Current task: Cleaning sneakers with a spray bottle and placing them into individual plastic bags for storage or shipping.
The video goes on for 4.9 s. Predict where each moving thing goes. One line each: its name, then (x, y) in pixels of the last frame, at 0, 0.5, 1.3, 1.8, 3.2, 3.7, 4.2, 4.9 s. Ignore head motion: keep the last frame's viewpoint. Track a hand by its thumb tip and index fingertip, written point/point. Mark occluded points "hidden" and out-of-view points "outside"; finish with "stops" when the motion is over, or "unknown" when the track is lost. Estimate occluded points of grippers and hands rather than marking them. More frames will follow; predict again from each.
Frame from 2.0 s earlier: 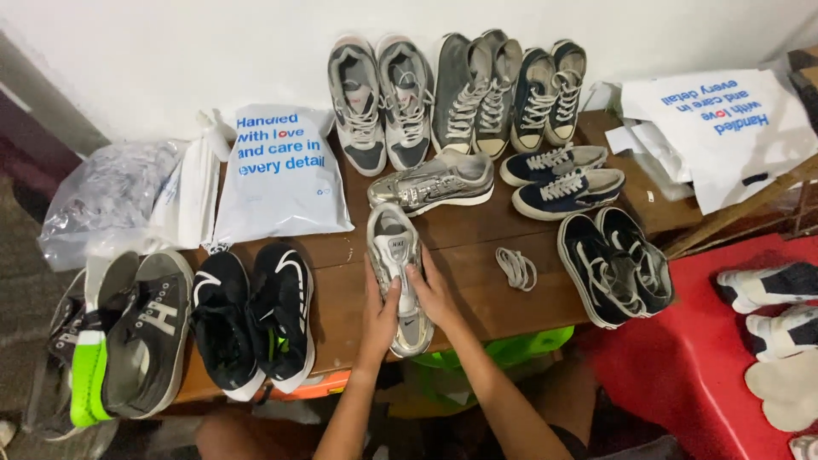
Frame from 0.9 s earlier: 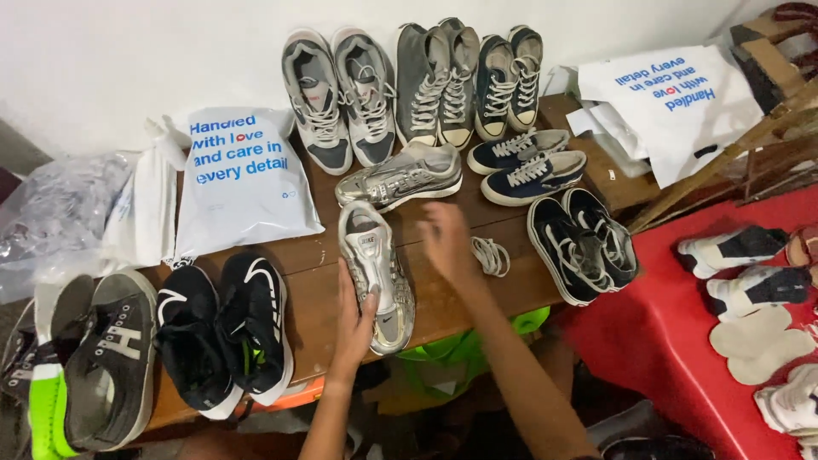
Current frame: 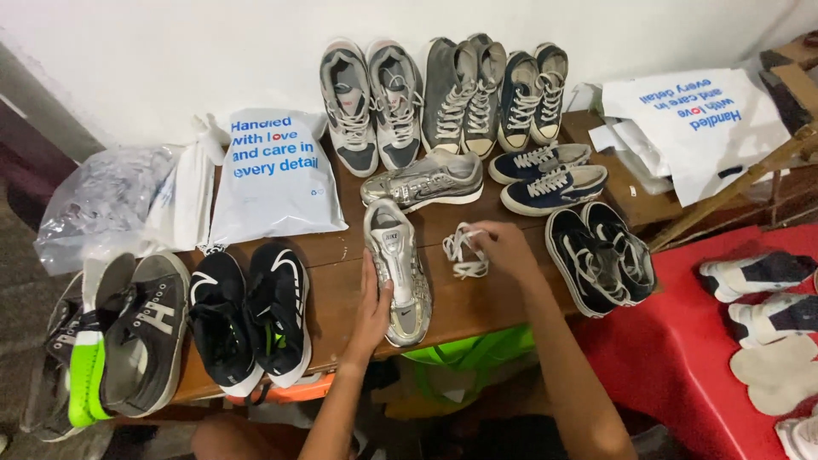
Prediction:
silver sneaker: (397, 272) (399, 276) (414, 269) stops
white shoelace: (464, 250) (458, 258) (465, 260) (476, 245) (336, 200) (365, 258) (348, 217) (341, 231)
left hand: (388, 283)/(368, 250) (392, 287)/(365, 253) (399, 275)/(391, 238) (402, 242)/(405, 210) (153, 201)/(159, 222) (308, 211)/(325, 198) (290, 213)/(294, 229) (232, 236)/(243, 249)
right hand: (476, 235)/(465, 227) (470, 258)/(466, 243) (479, 254)/(469, 245) (494, 210)/(477, 200) (502, 198)/(518, 212) (426, 212)/(429, 225) (435, 212)/(445, 231) (489, 218)/(478, 219)

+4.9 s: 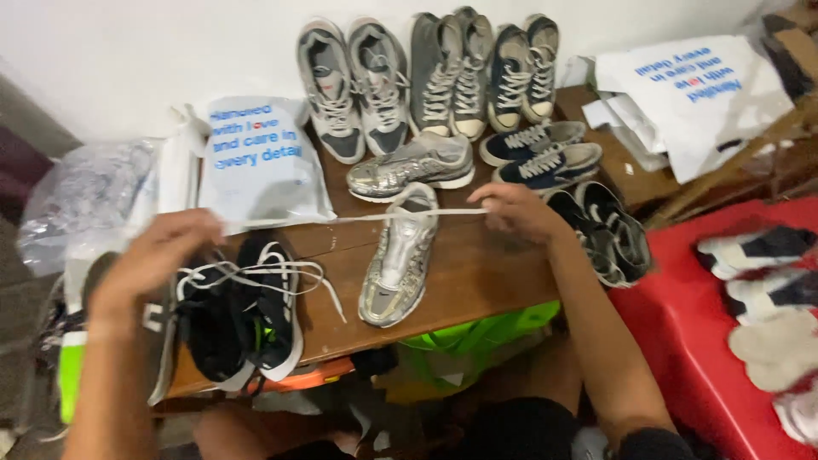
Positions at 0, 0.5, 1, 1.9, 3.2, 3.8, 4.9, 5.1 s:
white shoelace: (326, 222) (323, 266) (292, 245) (264, 264) stops
left hand: (216, 229)/(228, 243) (355, 219)/(361, 232) (189, 231)/(197, 241) (367, 256)/(372, 259) (371, 288)/(377, 296) (393, 289)/(395, 290) (399, 287)/(401, 283) (400, 289)/(401, 285)
right hand: (481, 204)/(471, 205) (376, 228)/(366, 235) (464, 252)/(463, 260) (408, 272)/(403, 268) (412, 288)/(419, 266) (407, 289)/(415, 285) (416, 296)/(414, 284) (418, 294)/(424, 286)

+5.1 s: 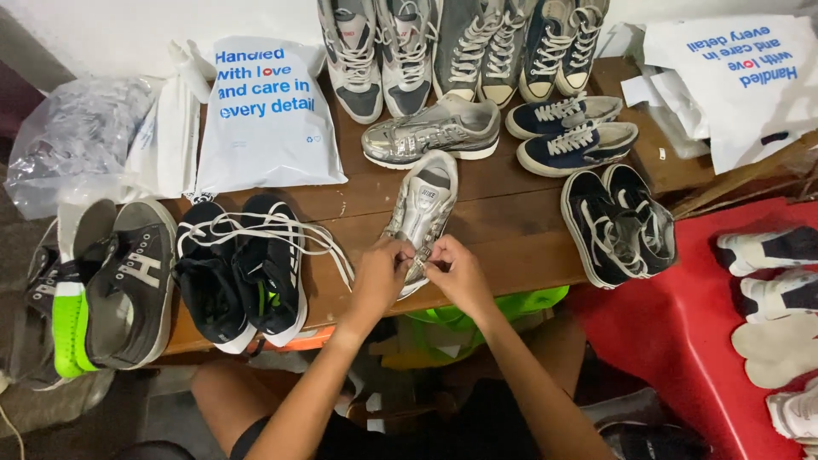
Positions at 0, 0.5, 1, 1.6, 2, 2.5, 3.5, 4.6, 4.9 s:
left hand: (410, 262)/(411, 258) (409, 266)/(412, 261) (409, 265)/(412, 259) (409, 266)/(412, 259) (411, 269)/(423, 256) (411, 265)/(414, 255) (418, 260)/(414, 258) (433, 184)/(441, 174) (442, 173)/(443, 183)
right hand: (428, 270)/(435, 261) (422, 269)/(432, 263) (417, 267)/(419, 251) (415, 265)/(424, 262) (419, 265)/(429, 262) (414, 265)/(421, 246) (417, 244)/(417, 247) (446, 184)/(445, 179) (456, 177)/(452, 178)

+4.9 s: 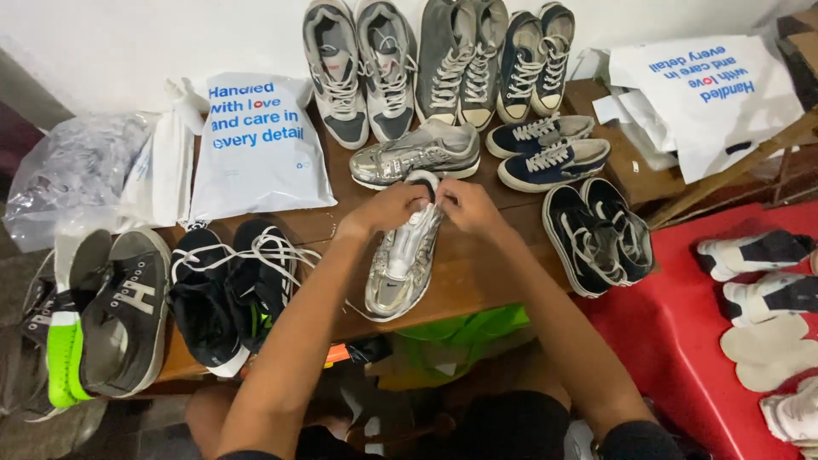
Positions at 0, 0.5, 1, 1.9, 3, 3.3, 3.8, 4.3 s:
white shoelace: (258, 256) (258, 256) (258, 256) (267, 257) (289, 263) (290, 262) (276, 259) (272, 258)
left hand: (427, 195)/(429, 204) (428, 197)/(431, 204) (379, 190)/(391, 183) (308, 287)/(318, 283) (433, 297)/(412, 280) (415, 289)/(413, 286) (391, 270)/(394, 267) (366, 271)/(371, 269)
right hand: (440, 199)/(437, 200) (443, 191)/(438, 192) (450, 193)/(448, 181) (343, 305)/(345, 307) (435, 272)/(424, 265) (431, 277)/(425, 273) (416, 274)/(406, 273) (424, 278)/(422, 280)

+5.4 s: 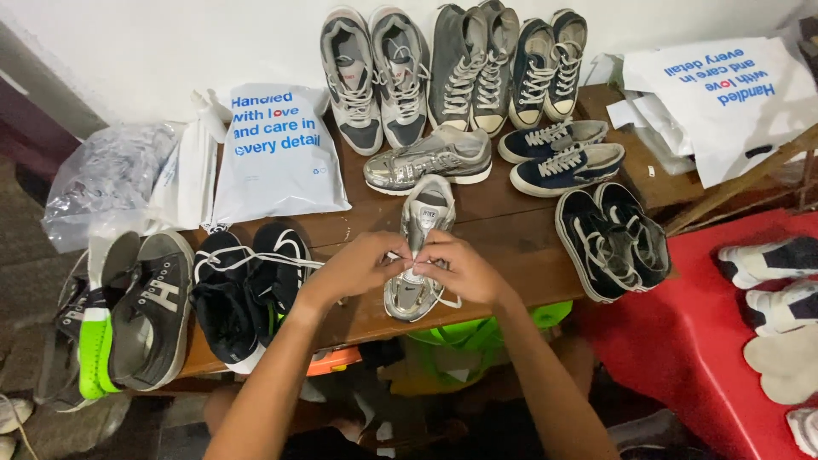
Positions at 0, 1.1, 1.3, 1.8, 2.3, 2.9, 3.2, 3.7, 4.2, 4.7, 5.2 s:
white shoelace: (291, 261) (410, 265) (429, 261) (414, 258) (438, 263) (433, 260) (450, 258) (443, 268) (456, 275) (470, 268) (463, 286)
left hand: (409, 267)/(407, 267) (392, 265)/(393, 266) (380, 260)/(382, 262) (405, 261)/(407, 259) (380, 258)/(381, 261) (400, 256)/(403, 257) (389, 254)/(389, 255) (438, 245)/(437, 245) (437, 245)/(435, 244) (397, 250)/(399, 250) (418, 248)/(418, 248)
right hand: (414, 274)/(417, 271) (450, 277)/(451, 278) (502, 266)/(490, 262) (426, 270)/(426, 273) (468, 264)/(468, 251) (452, 263)/(455, 266) (499, 251)/(502, 261) (447, 257)/(441, 245) (447, 250)/(448, 261) (515, 255)/(507, 263) (429, 257)/(424, 257)

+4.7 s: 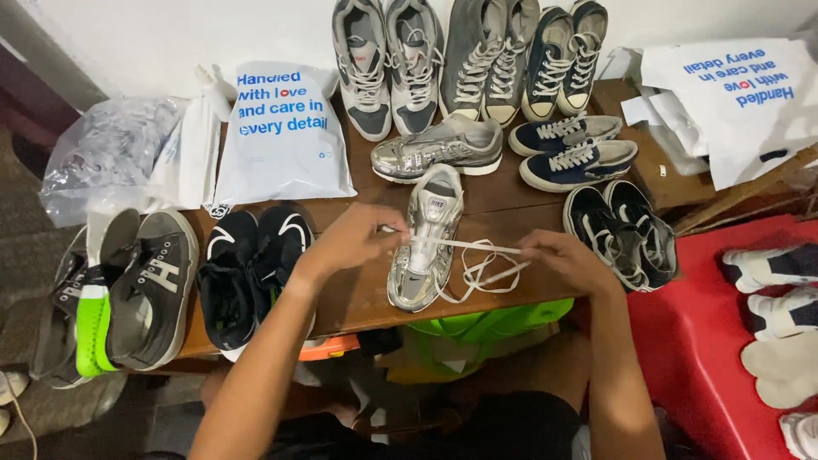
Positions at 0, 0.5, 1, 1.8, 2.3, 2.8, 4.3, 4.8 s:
white shoelace: (479, 262) (473, 279) (472, 280) (470, 283) (463, 281) (461, 286) (489, 268) (488, 269)
left hand: (407, 240)/(408, 240) (428, 239)/(428, 239) (430, 247)/(429, 247) (427, 253)/(433, 255) (405, 261)/(402, 264) (402, 264)/(408, 263) (403, 266)/(398, 264) (404, 265)/(401, 265)
right hand: (526, 251)/(516, 258) (440, 249)/(433, 249) (441, 249)/(446, 257) (437, 254)/(438, 262) (444, 259)/(445, 269) (427, 260)/(433, 271) (421, 257)/(418, 258) (418, 262)/(416, 262)

